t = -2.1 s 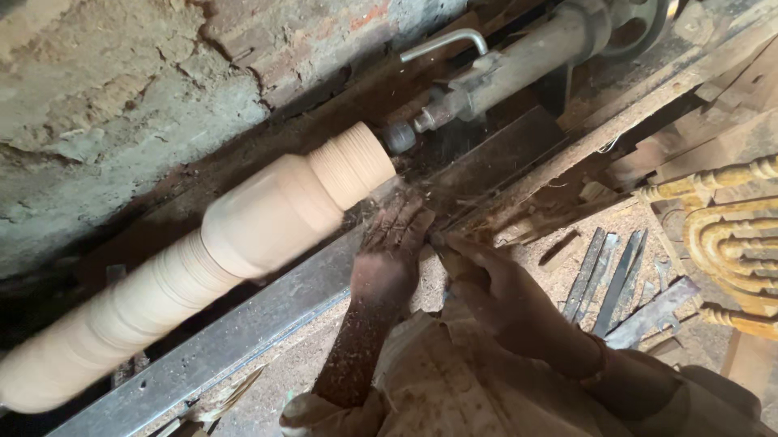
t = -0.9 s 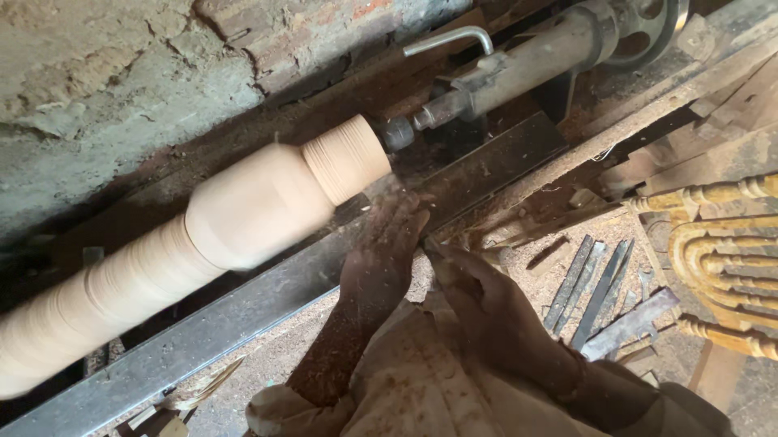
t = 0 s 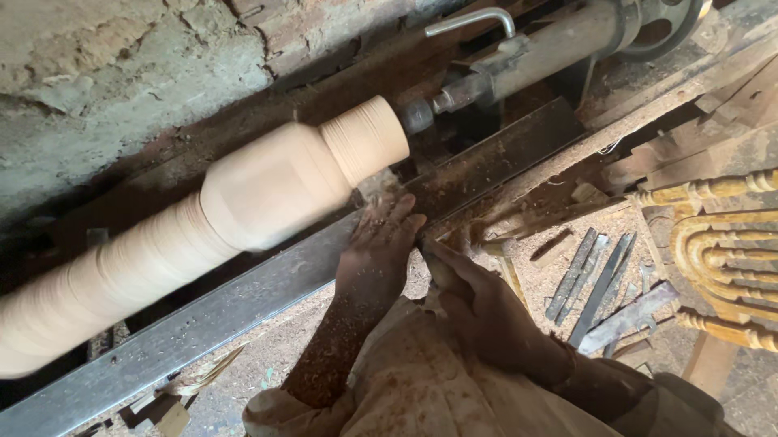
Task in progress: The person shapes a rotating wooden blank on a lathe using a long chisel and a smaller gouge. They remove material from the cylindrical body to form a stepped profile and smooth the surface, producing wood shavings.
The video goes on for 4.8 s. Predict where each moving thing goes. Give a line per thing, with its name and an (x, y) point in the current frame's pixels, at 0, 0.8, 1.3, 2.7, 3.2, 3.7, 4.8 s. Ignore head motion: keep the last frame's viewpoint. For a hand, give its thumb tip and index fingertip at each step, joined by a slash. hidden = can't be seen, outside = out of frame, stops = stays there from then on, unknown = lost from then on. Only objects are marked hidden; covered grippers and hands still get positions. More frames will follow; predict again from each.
wide chisel with wooden handle: (423, 242) (421, 240) (417, 244) (432, 233) (441, 226) (436, 232) (413, 242)
left hand: (406, 240)/(416, 215) (407, 234)/(414, 209) (404, 239)/(414, 214) (411, 225)/(419, 201) (425, 214)/(436, 190) (424, 220)/(431, 206) (404, 236)/(408, 217)
right hand: (447, 293)/(435, 242) (440, 291)/(432, 247) (437, 296)/(425, 246) (459, 280)/(446, 235) (470, 271)/(455, 231) (466, 280)/(446, 230) (435, 292)/(422, 242)

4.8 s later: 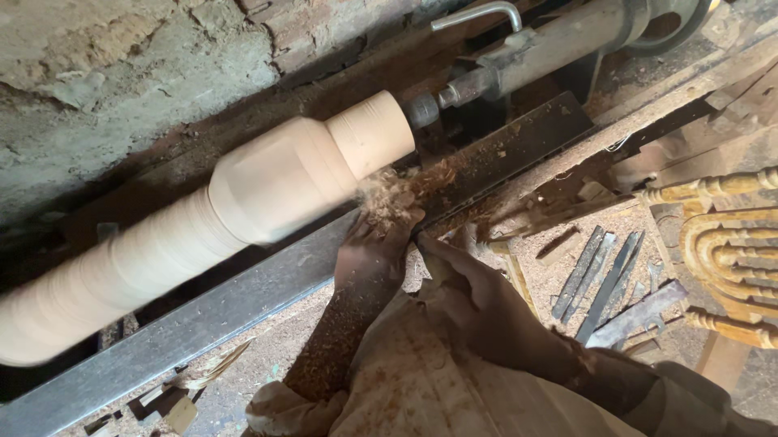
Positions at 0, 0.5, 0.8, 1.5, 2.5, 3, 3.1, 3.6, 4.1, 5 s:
wide chisel with wooden handle: (418, 237) (452, 228) (432, 237) (427, 220) (425, 210) (427, 209) (425, 208) (424, 205) (426, 203) (424, 209)
left hand: (409, 230)/(413, 212) (426, 252)/(426, 228) (407, 231)/(413, 213) (400, 236)/(402, 203) (397, 224)/(398, 204) (405, 215)/(396, 202) (398, 211)/(395, 202) (388, 212)/(383, 205) (390, 208)/(389, 200) (387, 215)/(393, 212)
right hand: (440, 286)/(427, 236) (502, 277)/(485, 228) (479, 274)/(464, 230) (469, 248)/(448, 215) (468, 239)/(446, 205) (466, 233)/(441, 200) (466, 232)/(441, 199) (470, 231)/(446, 198) (470, 228)/(447, 197) (466, 235)/(445, 205)

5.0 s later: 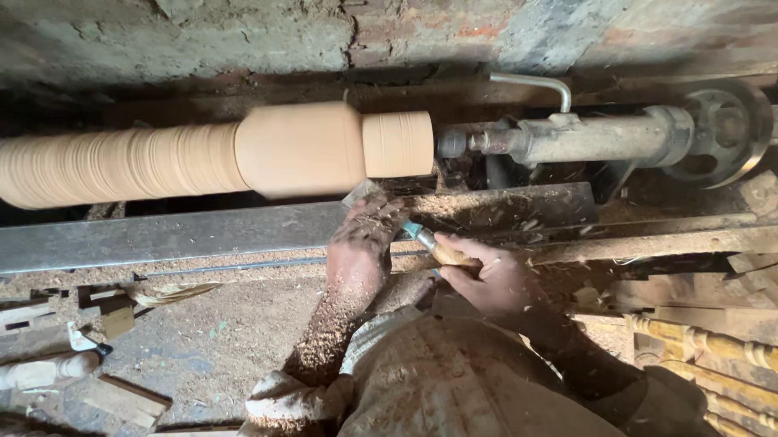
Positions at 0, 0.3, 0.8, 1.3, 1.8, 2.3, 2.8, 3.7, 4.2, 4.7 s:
wide chisel with wooden handle: (418, 232) (418, 233) (420, 226) (421, 226) (420, 229) (422, 256) (405, 253) (405, 254) (408, 255) (417, 252)
left hand: (384, 223)/(390, 223) (382, 228)/(383, 228) (385, 225)/(388, 218) (380, 232)/(384, 233) (389, 225)/(399, 215) (424, 235)/(436, 222) (404, 248)/(414, 232) (403, 252)/(406, 239) (403, 248)/(417, 228) (419, 246)/(436, 227)
right hand: (444, 271)/(438, 236) (443, 273)/(437, 238) (455, 265)/(444, 234) (453, 264)/(444, 230) (450, 267)/(442, 239) (420, 315)/(441, 263) (393, 305)/(411, 256) (404, 308)/(415, 260) (413, 306)/(424, 255) (423, 301)/(432, 256)

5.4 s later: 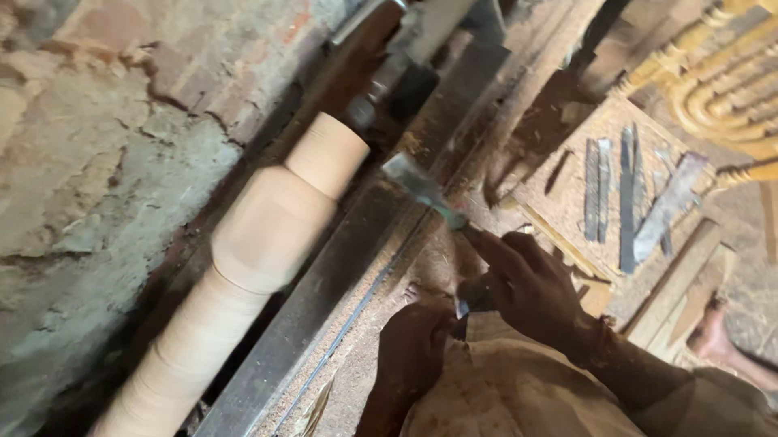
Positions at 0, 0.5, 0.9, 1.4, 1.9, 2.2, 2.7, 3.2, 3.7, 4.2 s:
wide chisel with wooden handle: (452, 217) (393, 313) (344, 345) (323, 361) (312, 354) (313, 379) (308, 371) (310, 360) (313, 353) (320, 365)
left hand: (443, 323)/(448, 309) (379, 382)/(366, 363) (339, 358)/(328, 322) (320, 364)/(315, 327) (318, 374)/(323, 350) (320, 384)/(320, 364) (308, 379)/(313, 361) (309, 369)/(316, 350) (316, 357)/(320, 339) (320, 371)/(325, 356)
right hand: (495, 270)/(479, 233) (450, 370)/(432, 317) (378, 409)/(367, 353) (333, 422)/(342, 367) (319, 423)/(331, 372) outside outside outside outside outside

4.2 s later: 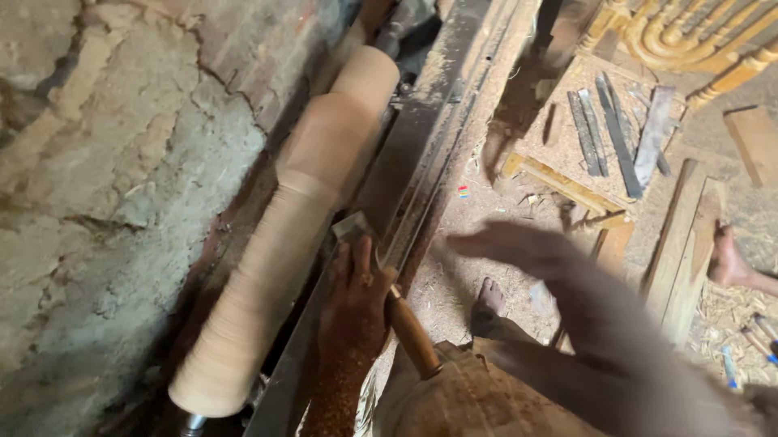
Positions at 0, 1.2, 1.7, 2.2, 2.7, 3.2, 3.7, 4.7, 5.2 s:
wide chisel with wooden handle: (388, 283) (375, 260) (370, 260) (368, 260) (368, 259) (369, 261) (365, 263) (386, 263) (384, 252)
left hand: (389, 290)/(391, 273) (388, 270)/(381, 249) (381, 269)/(377, 251) (381, 266)/(376, 254) (381, 270)/(374, 255) (379, 269)/(373, 253) (375, 268)/(370, 257) (379, 271)/(369, 245) (376, 263)/(366, 235)
right hand: (479, 340)/(470, 242) (385, 329)/(390, 272) (376, 329)/(386, 274) (376, 327)/(384, 273) (376, 326)/(383, 273) (377, 331)/(383, 274) (369, 333)/(380, 277) (419, 295)/(403, 264) (418, 270)/(393, 243)

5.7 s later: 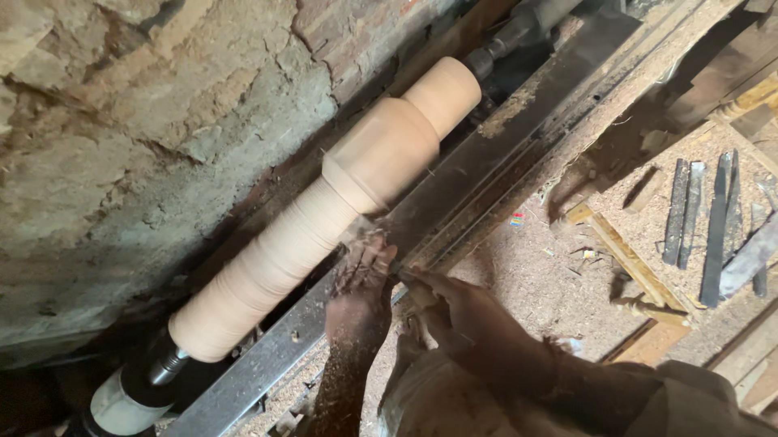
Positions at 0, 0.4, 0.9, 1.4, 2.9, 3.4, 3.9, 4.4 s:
wide chisel with wooden handle: (399, 271) (396, 275) (394, 280) (399, 272) (375, 303) (392, 298) (390, 298) (366, 318)
left hand: (391, 273)/(388, 243) (392, 275)/(386, 248) (382, 280)/(385, 255) (387, 278)/(389, 250) (363, 313)/(365, 277) (372, 303)/(377, 273) (376, 296)/(378, 272) (349, 322)/(350, 298)
right hand: (424, 305)/(408, 266) (424, 322)/(412, 274) (427, 332)/(408, 281) (426, 314)/(410, 272) (406, 349)/(387, 301) (422, 339)/(413, 305) (418, 339)/(410, 302) (393, 363)/(393, 326)

